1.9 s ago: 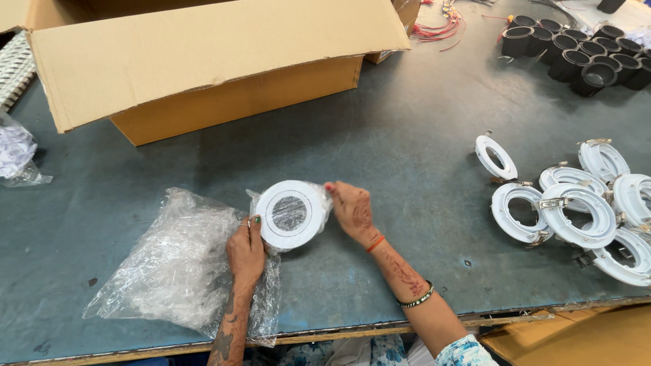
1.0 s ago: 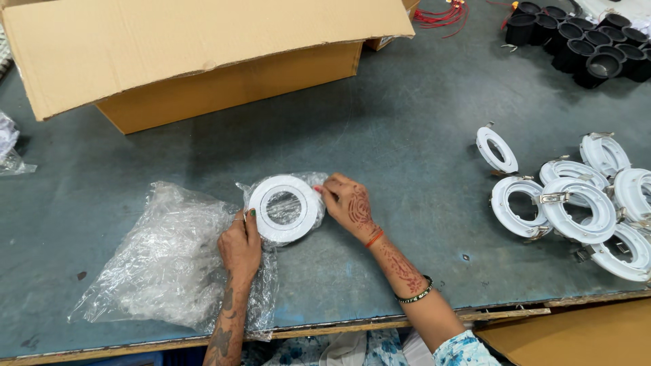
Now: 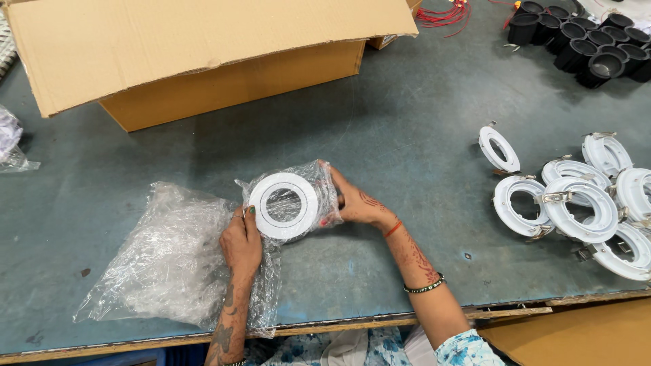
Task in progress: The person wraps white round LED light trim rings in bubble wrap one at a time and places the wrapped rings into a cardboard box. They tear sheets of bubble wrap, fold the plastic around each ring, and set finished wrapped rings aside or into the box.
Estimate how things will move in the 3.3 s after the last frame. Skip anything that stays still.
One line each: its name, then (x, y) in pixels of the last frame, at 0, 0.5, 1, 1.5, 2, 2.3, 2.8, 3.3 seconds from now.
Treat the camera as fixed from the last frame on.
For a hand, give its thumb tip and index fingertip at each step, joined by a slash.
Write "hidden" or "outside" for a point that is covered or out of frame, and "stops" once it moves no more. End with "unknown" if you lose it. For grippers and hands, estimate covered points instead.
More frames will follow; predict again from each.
white LED trim ring: (283, 205) (293, 219) (352, 174) (363, 159) (296, 205) (290, 210) stops
clear bubble wrap pouch: (297, 198) (295, 214) (284, 204) (293, 199) (295, 229) stops
left hand: (251, 209)/(250, 205) (252, 208)/(254, 210) (238, 208)/(240, 212) (256, 217)/(264, 200) (280, 216)/(276, 212) (263, 206)/(265, 219) (260, 213)/(268, 214) (262, 210)/(266, 210)
right hand: (323, 217)/(321, 169) (313, 213)/(303, 186) (375, 156)/(366, 150) (397, 148)/(385, 138) (322, 184)/(309, 177) (313, 192)/(304, 182) (319, 187)/(304, 181) (309, 211)/(301, 178)

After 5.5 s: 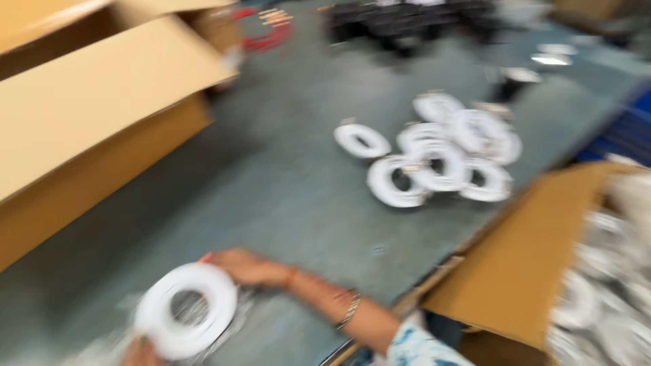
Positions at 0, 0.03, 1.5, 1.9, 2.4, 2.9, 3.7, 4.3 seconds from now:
white LED trim ring: (187, 309) (189, 307) (193, 297) (191, 297) (195, 296) (193, 295) (285, 167) (363, 119)
clear bubble wrap pouch: (209, 330) (209, 330) (209, 330) (209, 330) (209, 330) (209, 330) (191, 300) (190, 299)
left hand: (150, 330)/(153, 324) (150, 330)/(153, 324) (147, 326)/(159, 326) (137, 331)/(160, 327) (165, 320)/(163, 318) (142, 335)/(150, 323) (158, 329)/(161, 319) (160, 310)/(167, 302)
right hand: (206, 260)/(195, 269) (209, 255)/(198, 268) (212, 283)/(181, 257) (202, 288)/(178, 261) (207, 271)/(190, 264) (210, 259)/(199, 267) (266, 190)/(279, 159) (339, 121)/(349, 110)

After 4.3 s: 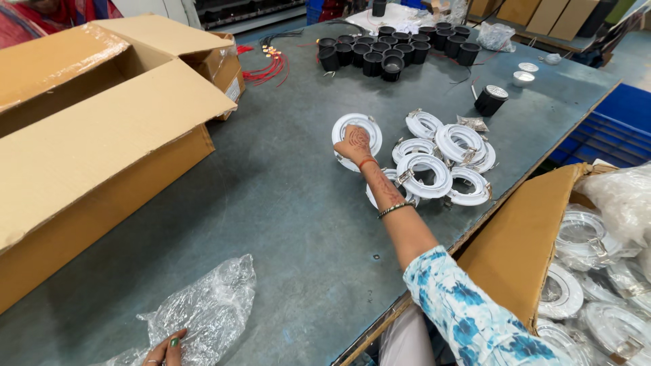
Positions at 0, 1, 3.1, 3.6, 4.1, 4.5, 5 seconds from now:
white LED trim ring: (357, 139) (347, 159) (372, 150) stops
clear bubble wrap pouch: (205, 310) (207, 308) hidden hidden hidden (212, 339) (213, 324)
white trim ring in bubble wrap: hidden hidden (626, 346) (634, 352) (633, 329) outside (358, 236)
left hand: (176, 325)/(182, 318) (191, 310)/(190, 305) unknown
right hand: (335, 142)/(344, 132) (328, 178)/(333, 151) outside (595, 361)/(614, 346) (626, 344)/(643, 326) outside (376, 223)/(367, 205)

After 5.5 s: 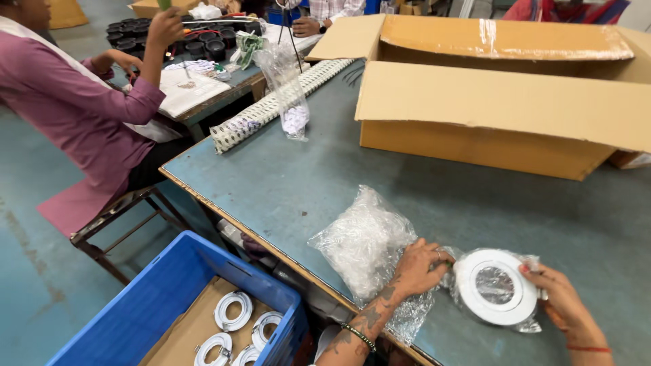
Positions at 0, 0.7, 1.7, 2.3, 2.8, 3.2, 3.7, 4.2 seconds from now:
clear bubble wrap pouch: (446, 262) (430, 262) (443, 259) hidden hidden hidden hidden hidden
white trim ring in bubble wrap: (495, 287) (468, 277) (497, 276) (459, 252) (465, 256) (466, 273) stops
left hand: (446, 267)/(451, 262) (446, 263)/(433, 257) (452, 269)/(445, 265) (437, 259)/(434, 266) (449, 264)/(439, 253) (448, 264)/(440, 259) stops
right hand: (524, 268)/(512, 262) (510, 276)/(501, 269) (519, 275)/(524, 264) (482, 276)/(486, 264) (480, 278)/(489, 267) (502, 276)/(509, 275) (512, 274)/(524, 289) (528, 272)/(522, 285)

